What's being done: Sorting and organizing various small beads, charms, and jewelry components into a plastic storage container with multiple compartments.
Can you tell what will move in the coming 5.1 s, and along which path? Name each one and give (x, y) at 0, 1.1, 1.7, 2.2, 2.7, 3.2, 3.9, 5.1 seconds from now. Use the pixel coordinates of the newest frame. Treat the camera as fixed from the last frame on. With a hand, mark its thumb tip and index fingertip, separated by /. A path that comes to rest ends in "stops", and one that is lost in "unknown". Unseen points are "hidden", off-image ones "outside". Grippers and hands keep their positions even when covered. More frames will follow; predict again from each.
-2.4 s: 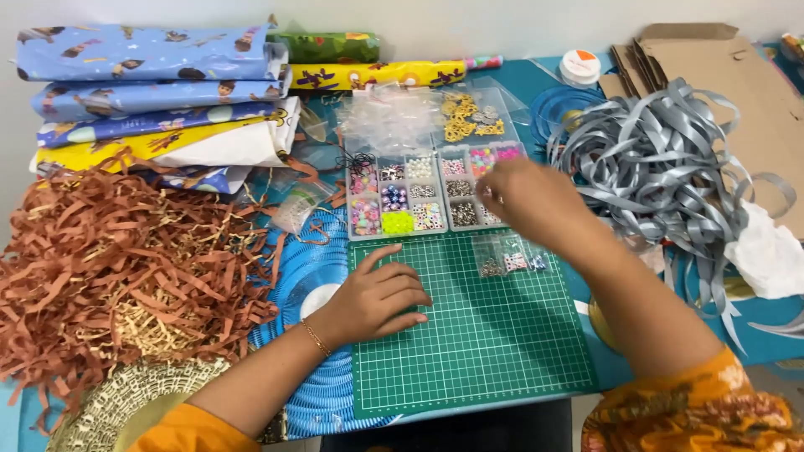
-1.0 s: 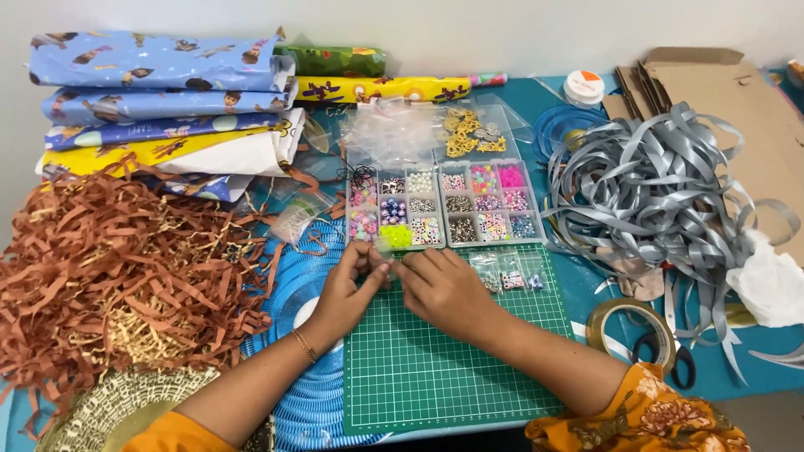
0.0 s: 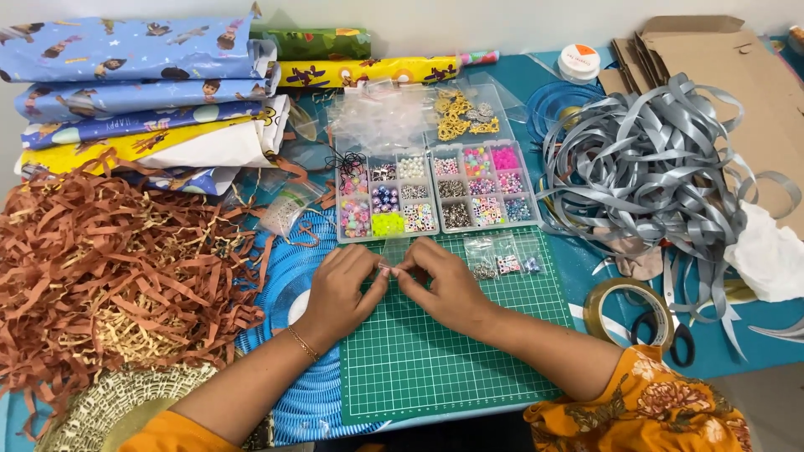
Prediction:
small clear zip bag for pink beads: (393, 257) (392, 271) (386, 271) (384, 267) (381, 267) (382, 263) stops
left hand: (389, 268)/(383, 272) (403, 284)/(397, 258) (397, 280)/(393, 254) (395, 275)/(391, 250) (399, 280)/(387, 252) (398, 278)/(389, 247) (399, 276)/(387, 245) (398, 275)/(383, 243)
right hand: (396, 271)/(402, 273) (399, 270)/(408, 275) (387, 285)/(387, 273) (386, 281)/(388, 269) (504, 162)/(502, 150) (510, 155)/(504, 154) (435, 199)/(427, 192) (488, 158)/(484, 150)

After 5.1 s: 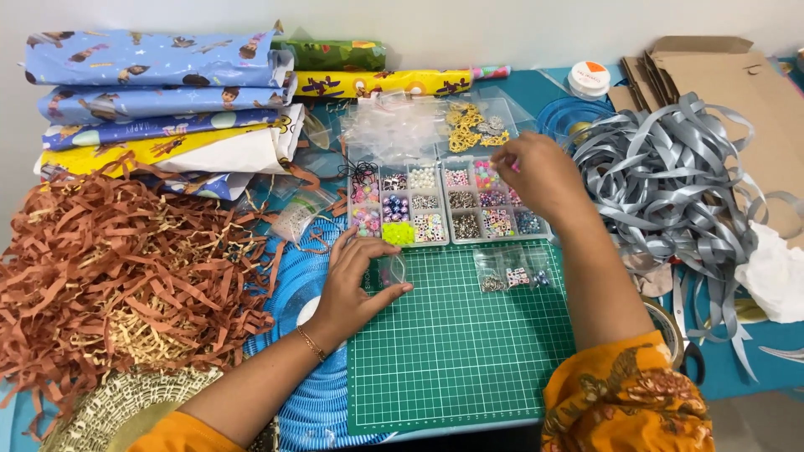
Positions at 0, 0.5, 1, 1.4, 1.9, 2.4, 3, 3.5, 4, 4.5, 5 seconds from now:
small clear zip bag for pink beads: (391, 270) (392, 270) (391, 271) (392, 270) (392, 272) (392, 271) (396, 275) (390, 270) (306, 228) (371, 254) (390, 278)
left hand: (411, 284)/(397, 253) (411, 284)/(397, 252) (410, 284)/(396, 250) (411, 285)/(397, 251) (412, 287)/(398, 253) (412, 286)/(398, 253) (411, 286)/(397, 256) (410, 284)/(394, 251) (326, 232)/(303, 209) (390, 269)/(368, 238) (409, 293)/(394, 259)
right hand: (502, 171)/(498, 163) (483, 183)/(484, 180) (407, 269)/(404, 260) (539, 165)/(534, 155) (513, 177)/(508, 171) (523, 170)/(517, 168) (399, 275)/(392, 274) (414, 257)/(392, 260) (352, 289)/(349, 277) (398, 270)/(390, 257) (508, 183)/(495, 167)

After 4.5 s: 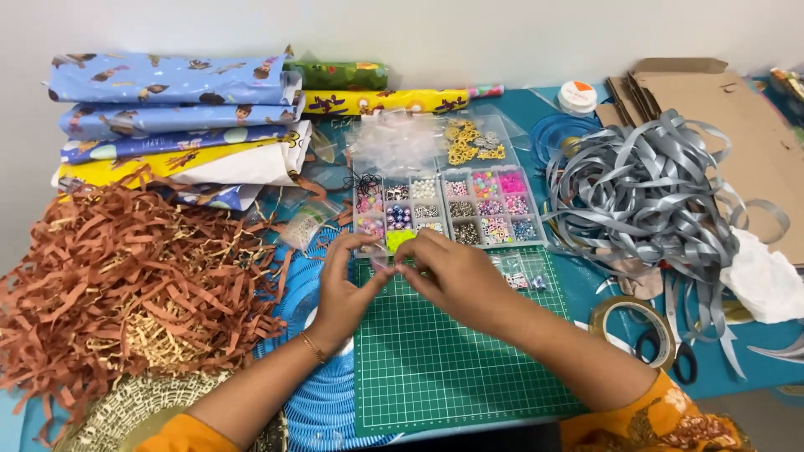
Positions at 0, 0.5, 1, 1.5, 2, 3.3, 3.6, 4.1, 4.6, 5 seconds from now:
small clear zip bag for pink beads: (378, 257) (396, 280) (400, 282) (401, 280) (391, 269) (394, 271) (392, 265) (396, 274) (403, 295) (401, 286)
left hand: (396, 272)/(375, 243) (415, 295)/(399, 262) (417, 298)/(406, 265) (416, 298)/(405, 264) (410, 282)/(393, 253) (411, 285)/(393, 251) (411, 289)/(386, 243) (380, 267)/(399, 253) (409, 311)/(413, 277) (414, 300)/(414, 278)
right hand: (405, 270)/(398, 258) (506, 190)/(493, 176) (512, 187)/(514, 185) (513, 180)/(511, 182) (409, 246)/(401, 236) (404, 260)/(403, 252) (407, 261)/(404, 252) (409, 268)/(404, 264) (410, 292)/(407, 292) (512, 175)/(508, 171)

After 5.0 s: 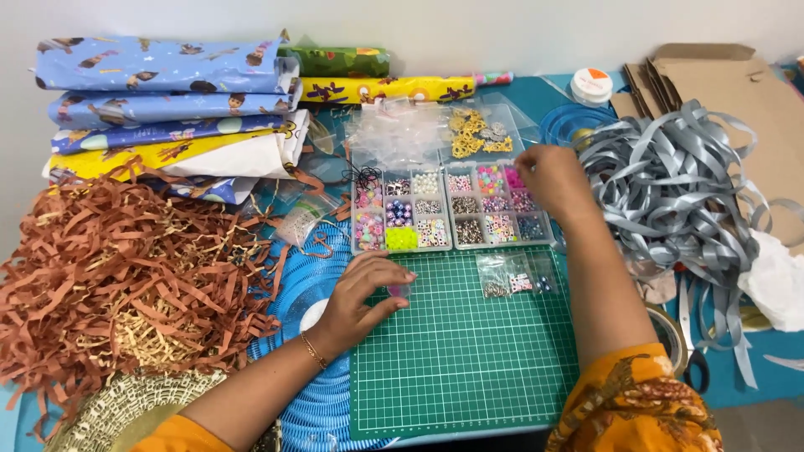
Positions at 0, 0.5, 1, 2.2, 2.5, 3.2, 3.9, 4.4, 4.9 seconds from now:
small clear zip bag for pink beads: (398, 289) (397, 281) (396, 281) (391, 278) (391, 278) (399, 278) (405, 280) (418, 283) (453, 291)
left hand: (412, 304)/(412, 281) (411, 296)/(401, 265) (411, 296)/(400, 262) (391, 283)/(381, 245) (385, 280)/(383, 243) (394, 271)/(392, 260) (401, 272)/(398, 269) (401, 274)/(400, 273) (402, 278)/(407, 267)
right hand: (518, 170)/(514, 166) (516, 178)/(515, 173) (521, 175)/(520, 173) (396, 275)/(392, 270) (407, 278)/(405, 267) (407, 274)/(408, 272) (406, 274)/(411, 274) (421, 279)/(430, 280) (453, 287)/(465, 286)

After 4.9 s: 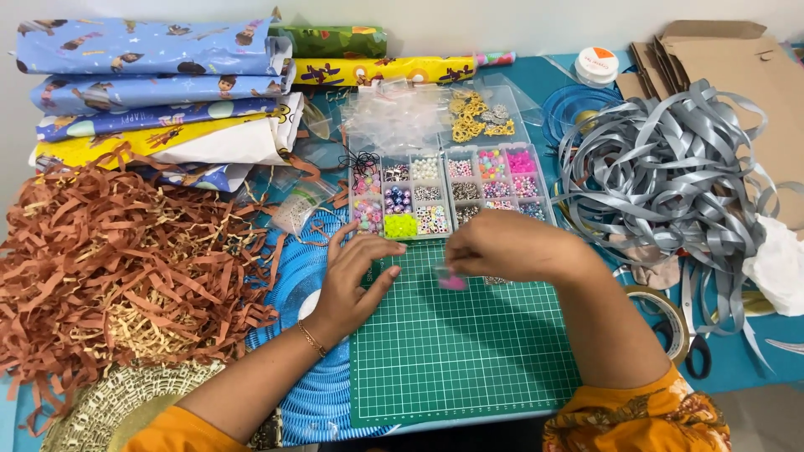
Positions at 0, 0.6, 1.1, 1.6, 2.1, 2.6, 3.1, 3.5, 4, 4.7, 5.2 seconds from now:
small clear zip bag for pink beads: (451, 277) (477, 270) stops
small clear zip bag for charms: hidden hidden hidden hidden (415, 234) (406, 263) (394, 264) (402, 254) (399, 257) (398, 266) (403, 263)
left hand: (399, 265)/(404, 254) (387, 258)/(391, 249) (397, 270)/(400, 259) (397, 269)/(402, 258) (394, 261)/(380, 230) (396, 270)/(390, 264) (396, 266)/(378, 254) (402, 266)/(396, 266) (398, 270)/(396, 270) (408, 279)/(394, 245) (411, 272)/(404, 245)
right hand: (451, 274)/(464, 273) (486, 243)/(491, 248) (453, 141)/(452, 133) (379, 112)/(378, 102) (417, 223)/(404, 220) (423, 259)/(409, 237) (413, 265)/(413, 264) (410, 268)/(414, 269) (407, 273)/(412, 274) (413, 268)/(416, 276) (411, 267)/(412, 261)

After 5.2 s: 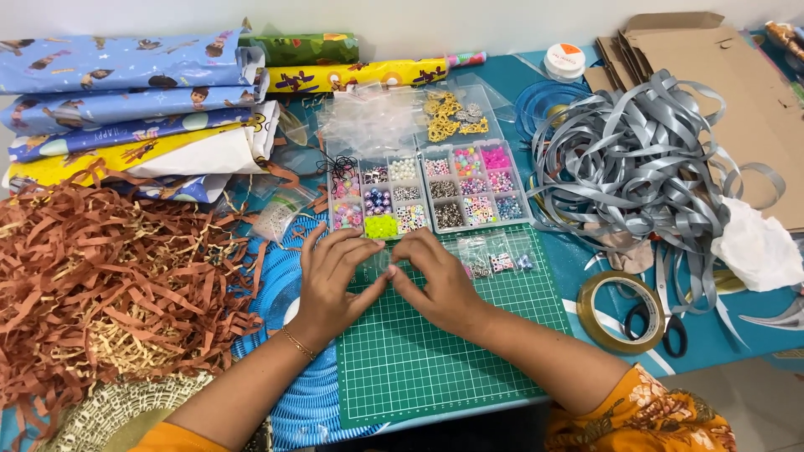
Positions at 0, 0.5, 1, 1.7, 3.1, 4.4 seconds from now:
small clear zip bag for charms: (382, 262) (380, 266) (369, 261) (368, 260) (380, 262) (366, 260)
gold charm: hidden hidden hidden (438, 149) (380, 264) (365, 266)
right hand: (390, 266)/(391, 260) (379, 277)/(378, 270) (431, 141)/(440, 132) (448, 133)/(435, 142) (385, 256)/(361, 211) (464, 118)/(463, 113)

